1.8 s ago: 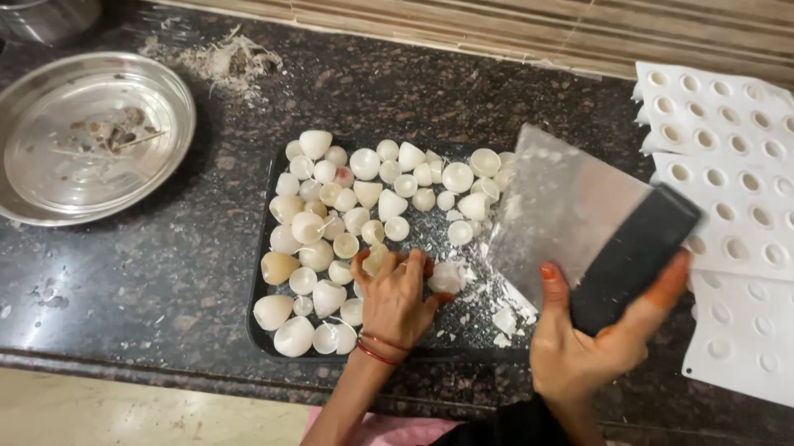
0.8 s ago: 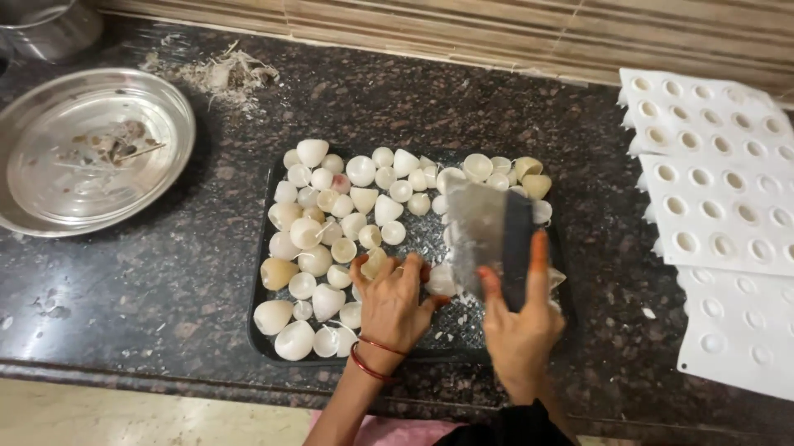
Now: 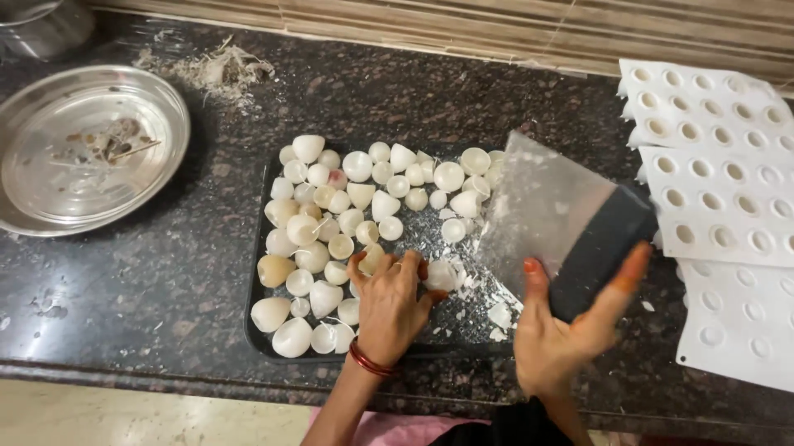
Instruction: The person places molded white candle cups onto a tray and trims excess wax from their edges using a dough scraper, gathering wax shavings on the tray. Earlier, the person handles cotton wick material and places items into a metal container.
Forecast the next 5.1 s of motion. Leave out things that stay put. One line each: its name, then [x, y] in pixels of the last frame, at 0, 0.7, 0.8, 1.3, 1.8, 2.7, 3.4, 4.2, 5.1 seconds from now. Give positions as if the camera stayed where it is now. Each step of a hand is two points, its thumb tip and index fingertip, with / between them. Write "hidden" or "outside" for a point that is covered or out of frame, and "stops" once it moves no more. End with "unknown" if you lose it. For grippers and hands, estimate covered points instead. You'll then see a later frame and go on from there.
steel dough scraper with black handle: [564, 225] [522, 227] [474, 234] [536, 214] [451, 220] [501, 218] [504, 216] [511, 218] [512, 249]
left hand: [441, 294]/[421, 270] [442, 294]/[422, 268] [443, 294]/[424, 267] [441, 295]/[425, 270] [440, 295]/[424, 272] [438, 295]/[423, 271] [440, 295]/[423, 272] [440, 296]/[422, 271] [461, 293]/[447, 250]
right hand: [521, 269]/[604, 250] [506, 262]/[579, 233] [485, 266]/[542, 226] [503, 250]/[571, 212] [470, 250]/[507, 192] [501, 249]/[541, 191] [507, 244]/[549, 181] [512, 245]/[574, 185] [508, 273]/[572, 221]

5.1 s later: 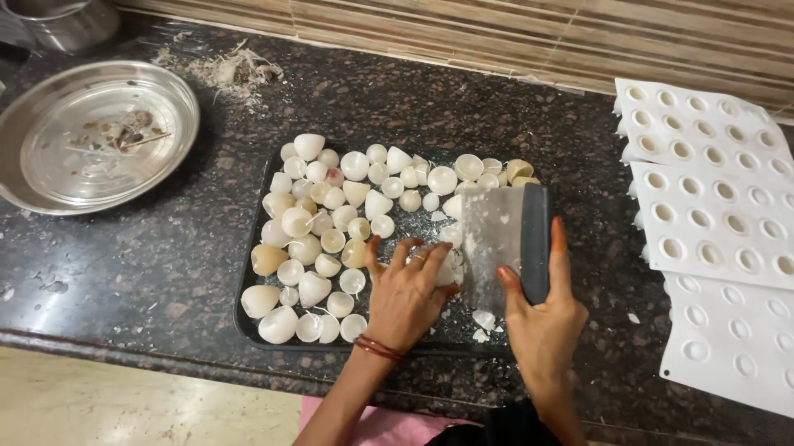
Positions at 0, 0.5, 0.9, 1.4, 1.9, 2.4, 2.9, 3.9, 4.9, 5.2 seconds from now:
steel dough scraper with black handle: [504, 245] [498, 232] [539, 268] [530, 267] [508, 258] [475, 248] [549, 226] [465, 249] [556, 229] [465, 242]
left hand: [454, 287]/[443, 244] [457, 287]/[445, 252] [457, 282]/[449, 257] [459, 290]/[445, 253] [461, 294]/[439, 261] [452, 292]/[433, 269] stops
right hand: [500, 269]/[562, 220] [490, 264]/[549, 221] [531, 291]/[590, 242] [528, 298]/[584, 230] [511, 296]/[552, 223] [486, 280]/[517, 225] [533, 271]/[581, 237] [474, 284]/[484, 230] [556, 273]/[613, 228] [479, 284]/[488, 227]

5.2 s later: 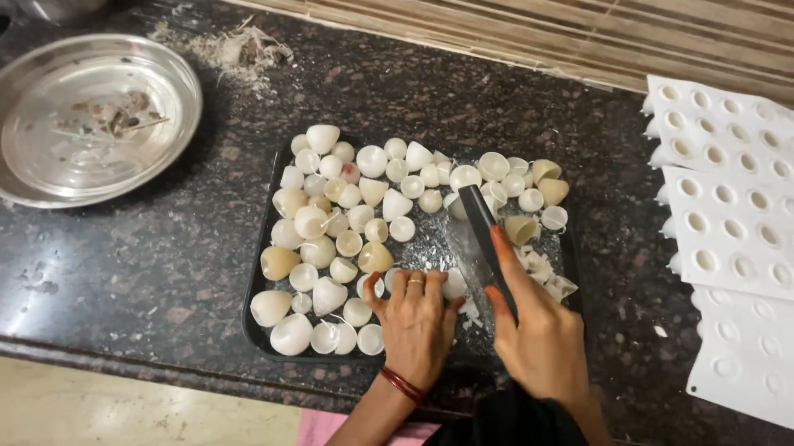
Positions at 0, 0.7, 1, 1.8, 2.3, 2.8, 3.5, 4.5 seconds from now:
steel dough scraper with black handle: [479, 251] [489, 254] [602, 237] [498, 247] [668, 238] [527, 238] [491, 245] [687, 218]
right hand: [493, 296]/[505, 236] [494, 300]/[514, 234] [576, 294]/[643, 246] [507, 285]/[551, 271] [549, 288]/[628, 275] [524, 267]/[571, 231] [486, 289]/[533, 264] [595, 285]/[742, 288]

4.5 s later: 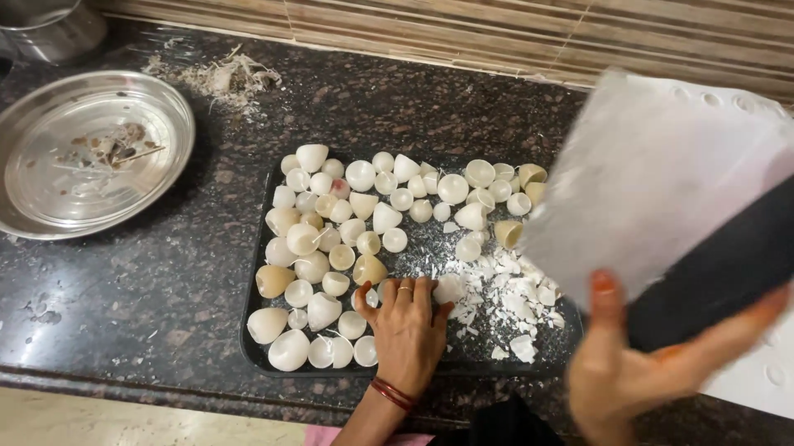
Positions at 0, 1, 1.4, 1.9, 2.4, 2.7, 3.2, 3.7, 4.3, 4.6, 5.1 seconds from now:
steel dough scraper with black handle: [670, 208] [550, 232] [466, 257] [517, 238] [564, 201] [472, 228] [485, 215] [420, 257] [593, 192] [466, 243] [407, 251]
left hand: [450, 304]/[430, 283] [438, 299]/[433, 278] [438, 297]/[436, 280] [437, 300]/[433, 276] [450, 301]/[429, 279] [446, 299]/[430, 281] [439, 294]/[429, 278] [432, 302]/[425, 281] [437, 295]/[427, 282] [439, 296]/[430, 283] [426, 305]/[425, 284]
right hand: [585, 277]/[727, 275] [535, 276]/[619, 234] [494, 293]/[536, 255] [516, 278]/[578, 221] [535, 251]/[625, 209] [482, 271]/[517, 213] [504, 271]/[539, 224] [452, 301]/[424, 268] [562, 242]/[652, 192] [475, 280]/[518, 235] [448, 299]/[424, 262]

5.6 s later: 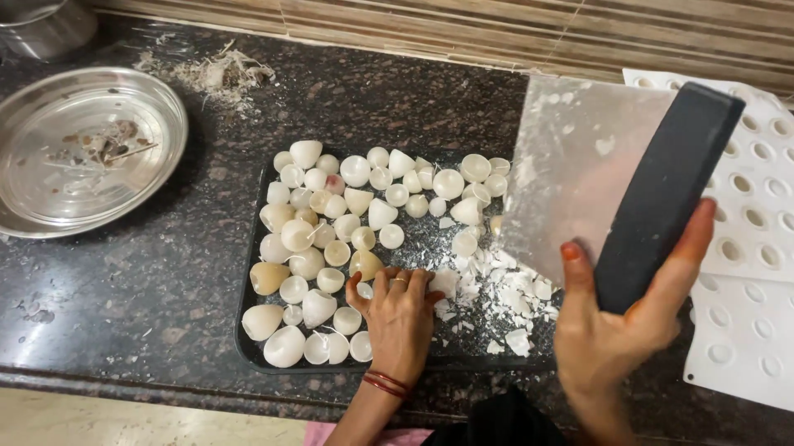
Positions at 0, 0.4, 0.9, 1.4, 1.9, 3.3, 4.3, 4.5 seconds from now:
steel dough scraper with black handle: [614, 188] [474, 234] [578, 203] [413, 248] [589, 194] [508, 229] [453, 241] [489, 232]
left hand: [437, 290]/[425, 277] [435, 288]/[427, 275] [437, 288]/[426, 274] [423, 300]/[425, 287] [436, 290]/[424, 278] [438, 299]/[437, 267] stops
right hand: [562, 246]/[669, 223] [483, 273]/[527, 225] [546, 260]/[605, 228] [453, 295]/[436, 273] [568, 246]/[648, 211] [513, 273]/[570, 213] [466, 284]/[494, 233] [499, 270]/[547, 215]

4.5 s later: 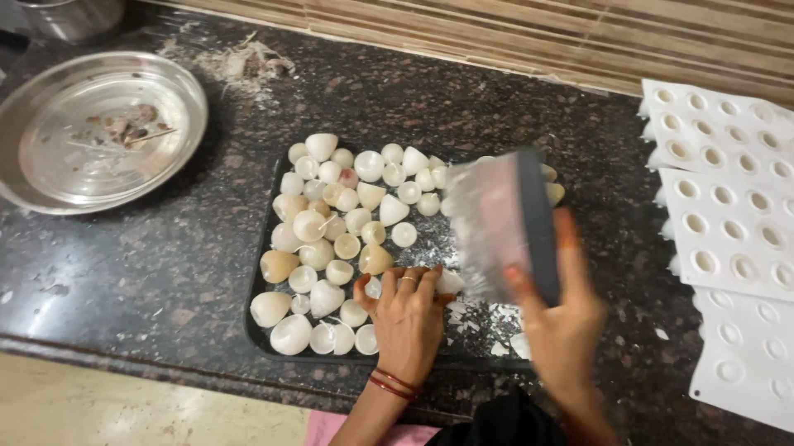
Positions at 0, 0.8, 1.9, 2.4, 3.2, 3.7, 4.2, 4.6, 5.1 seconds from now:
steel dough scraper with black handle: [502, 229] [433, 246] [515, 231] [460, 222] [458, 227] [399, 258] [543, 211] [455, 235] [400, 249]
left hand: [442, 292]/[437, 266] [440, 296]/[436, 278] [451, 290]/[435, 265] [450, 291]/[433, 267] [453, 290]/[427, 268] [435, 297]/[427, 280] [454, 293]/[429, 274] [453, 294]/[430, 272] [435, 295]/[428, 282]
right hand: [511, 268]/[562, 214] [466, 304]/[451, 264] [523, 275]/[580, 220] [474, 268]/[497, 209] [471, 270]/[498, 219] [425, 308]/[395, 286] [540, 253]/[604, 197] [481, 267]/[509, 220] [429, 292]/[394, 272]

